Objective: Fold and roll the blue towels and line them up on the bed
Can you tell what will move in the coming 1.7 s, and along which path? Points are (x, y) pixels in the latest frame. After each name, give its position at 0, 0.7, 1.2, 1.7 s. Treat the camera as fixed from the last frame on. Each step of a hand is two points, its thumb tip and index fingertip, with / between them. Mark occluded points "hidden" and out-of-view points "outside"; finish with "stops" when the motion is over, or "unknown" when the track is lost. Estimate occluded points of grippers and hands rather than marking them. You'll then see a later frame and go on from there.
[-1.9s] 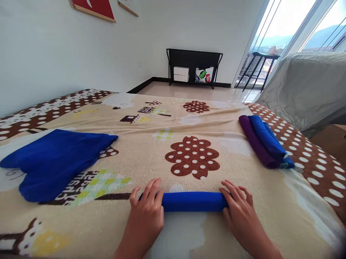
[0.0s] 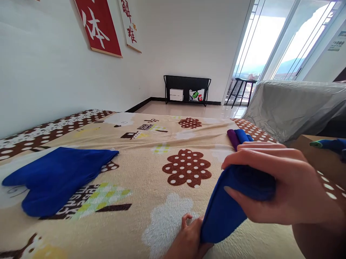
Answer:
rolled blue towel: (230, 201) (232, 158) (232, 144) (230, 147)
left hand: (210, 241)/(209, 226) (213, 246)/(209, 214) (213, 246)/(209, 219) (178, 222)/(182, 209)

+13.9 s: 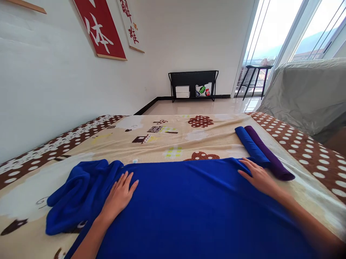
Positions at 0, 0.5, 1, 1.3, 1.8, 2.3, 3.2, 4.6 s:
blue towel: (189, 212) (183, 206) (187, 204) (193, 204) (193, 202) (193, 205) (193, 201) (193, 205)
blue towel: (81, 193) (74, 187) (65, 187) (64, 191) stops
left hand: (133, 184)/(129, 175) (107, 183)/(105, 179) (111, 177)/(109, 177) (136, 175)/(136, 165) (130, 168)/(130, 163) (124, 166)/(120, 164) (167, 181)/(171, 169) (133, 170)/(126, 161)
right hand: (243, 172)/(241, 163) (235, 165)/(232, 156) (242, 165)/(240, 159) (243, 168)/(243, 158) (245, 161)/(247, 155) (248, 159)/(250, 155) (273, 196)/(264, 179) (241, 164)/(242, 155)

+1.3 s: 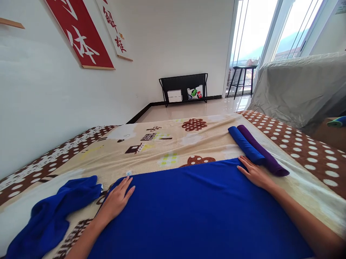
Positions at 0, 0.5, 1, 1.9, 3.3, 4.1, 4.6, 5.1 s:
left hand: (131, 188)/(130, 177) (124, 181)/(124, 175) (118, 179)/(114, 178) (163, 192)/(167, 178) (127, 183)/(120, 174) (127, 187)/(121, 178) (122, 210)/(123, 194) (107, 249)/(111, 220)
right hand: (239, 168)/(238, 158) (241, 161)/(242, 154) (244, 159)/(245, 154) (270, 195)/(260, 178) (238, 165)/(237, 155) (238, 165)/(238, 154) (253, 178)/(250, 163) (274, 204)/(263, 185)

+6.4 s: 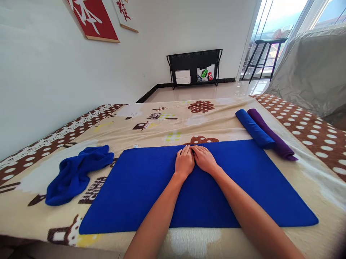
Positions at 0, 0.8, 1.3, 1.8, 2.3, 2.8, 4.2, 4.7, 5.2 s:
left hand: (192, 153)/(193, 148) (192, 153)/(193, 146) (193, 154)/(193, 146) (193, 154)/(193, 146) (193, 154)/(192, 146) (193, 154)/(192, 146) (131, 159)/(126, 154) unknown
right hand: (190, 156)/(189, 149) (190, 157)/(189, 148) (195, 155)/(192, 147) (195, 155)/(193, 146) (202, 155)/(199, 147) (220, 152)/(216, 144) (246, 151)/(245, 142) unknown

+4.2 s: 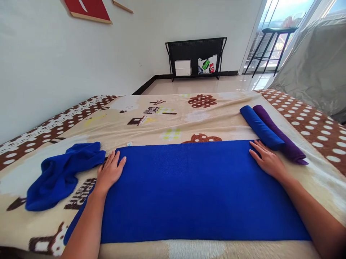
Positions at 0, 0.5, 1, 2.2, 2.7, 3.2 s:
blue towel: (189, 186) (190, 185) (192, 185) (194, 186) (201, 185) (236, 184)

